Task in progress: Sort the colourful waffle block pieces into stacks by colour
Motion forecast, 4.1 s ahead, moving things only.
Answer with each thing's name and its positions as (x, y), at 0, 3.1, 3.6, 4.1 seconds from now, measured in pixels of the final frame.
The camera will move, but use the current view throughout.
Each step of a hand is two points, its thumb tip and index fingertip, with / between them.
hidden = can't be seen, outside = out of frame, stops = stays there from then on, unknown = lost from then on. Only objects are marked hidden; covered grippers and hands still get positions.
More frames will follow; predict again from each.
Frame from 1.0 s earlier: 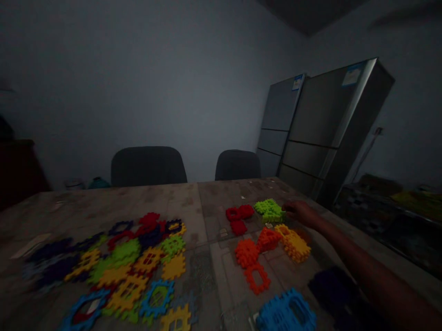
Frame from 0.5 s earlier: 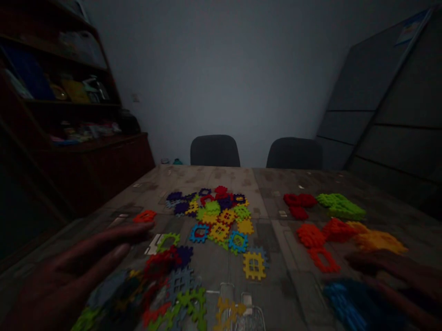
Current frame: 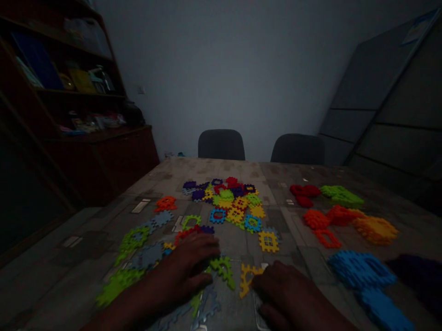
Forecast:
green triangular waffle piece: (222, 269) (265, 271) (265, 271) (260, 273)
green triangular waffle piece: (196, 302) hidden (210, 273) (213, 267)
right hand: (266, 313)/(255, 302) (282, 277)/(269, 275) (280, 275)/(264, 268) (280, 281)/(262, 269)

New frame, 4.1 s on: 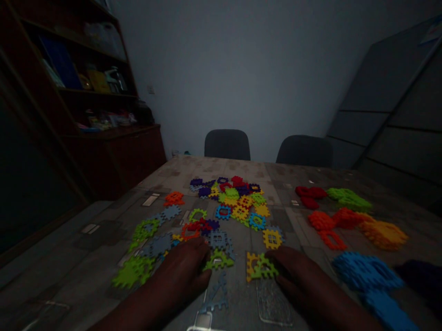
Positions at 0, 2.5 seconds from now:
green triangular waffle piece: (264, 268) (260, 308)
left hand: (202, 272)/(204, 269) (152, 271)/(158, 264)
right hand: (283, 277)/(265, 265) (288, 318)/(262, 282)

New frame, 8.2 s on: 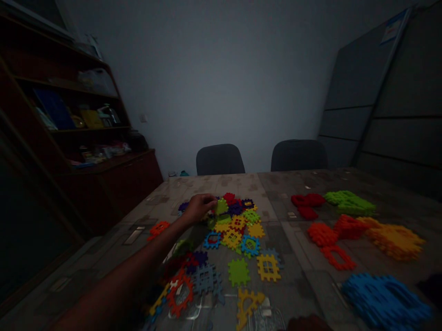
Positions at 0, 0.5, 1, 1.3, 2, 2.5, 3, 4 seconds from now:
green triangular waffle piece: hidden hidden outside outside (344, 309) (390, 269) (349, 207) (354, 205)
solid green square waffle piece: (220, 207) (236, 260) (238, 268) (238, 269) (242, 263) (255, 264) (272, 227) (288, 216)
left hand: (221, 203)/(219, 206) (233, 257)/(234, 258) (232, 288)/(243, 257) (231, 287)/(244, 255) (233, 273)/(241, 238) (246, 270)/(250, 239) (268, 233)/(271, 211) (284, 222)/(286, 197)

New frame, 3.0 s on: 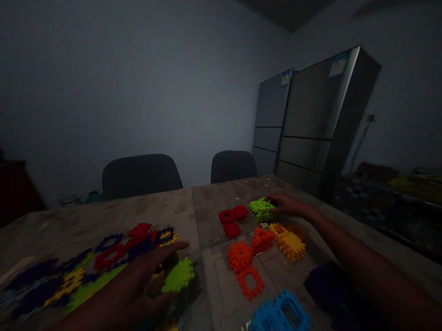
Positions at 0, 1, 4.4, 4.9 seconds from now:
solid green square waffle piece: (178, 275) (207, 245) (257, 207) (257, 207)
left hand: (169, 288)/(183, 247) (200, 257)/(207, 220) unknown
right hand: (266, 210)/(265, 204) (262, 204)/(262, 201) (260, 216)/(256, 211) (258, 215)/(252, 209)

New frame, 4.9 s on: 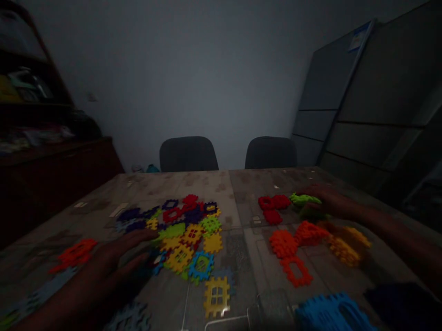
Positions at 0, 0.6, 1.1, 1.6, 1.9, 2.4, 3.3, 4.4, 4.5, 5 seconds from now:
yellow arched-window waffle square: (217, 296) (217, 296) (218, 288) (210, 315) outside outside outside outside outside outside
yellow window waffle square: (180, 257) (180, 257) (180, 257) (180, 257) (180, 257) (181, 258) (179, 296) outside outside outside
right hand: (304, 207)/(296, 199) outside outside/(201, 319) outside/(213, 293) outside/(204, 304) outside outside outside/(202, 320) outside/(201, 324) outside/(205, 324)

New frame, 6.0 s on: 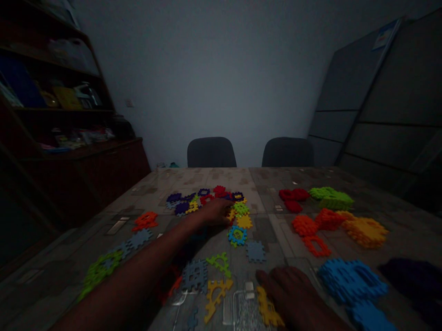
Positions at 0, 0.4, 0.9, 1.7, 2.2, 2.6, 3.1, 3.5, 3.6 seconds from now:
yellow arched-window waffle square: (269, 308) (271, 308) (269, 316) (272, 310) (271, 322) (270, 329) (269, 321) (274, 312) (274, 304)
yellow four-pane waffle square: (229, 213) (219, 208) (253, 290) (269, 303) (270, 315) (269, 324) (268, 316) (273, 307) (274, 301)
left hand: (233, 217)/(232, 210) (225, 207)/(220, 209) (255, 304)/(267, 271) (217, 222)/(214, 216) (216, 222)/(212, 217) (210, 224)/(213, 209) (212, 227)/(220, 212) (208, 213)/(211, 213) (205, 211)/(211, 211)
right hand: (284, 320)/(255, 276) (288, 330)/(255, 277) (268, 285)/(257, 266) (279, 290)/(271, 285) (287, 303)/(278, 296) (266, 317)/(250, 293) (268, 320)/(253, 289) outside/(257, 280) (292, 330)/(260, 274)

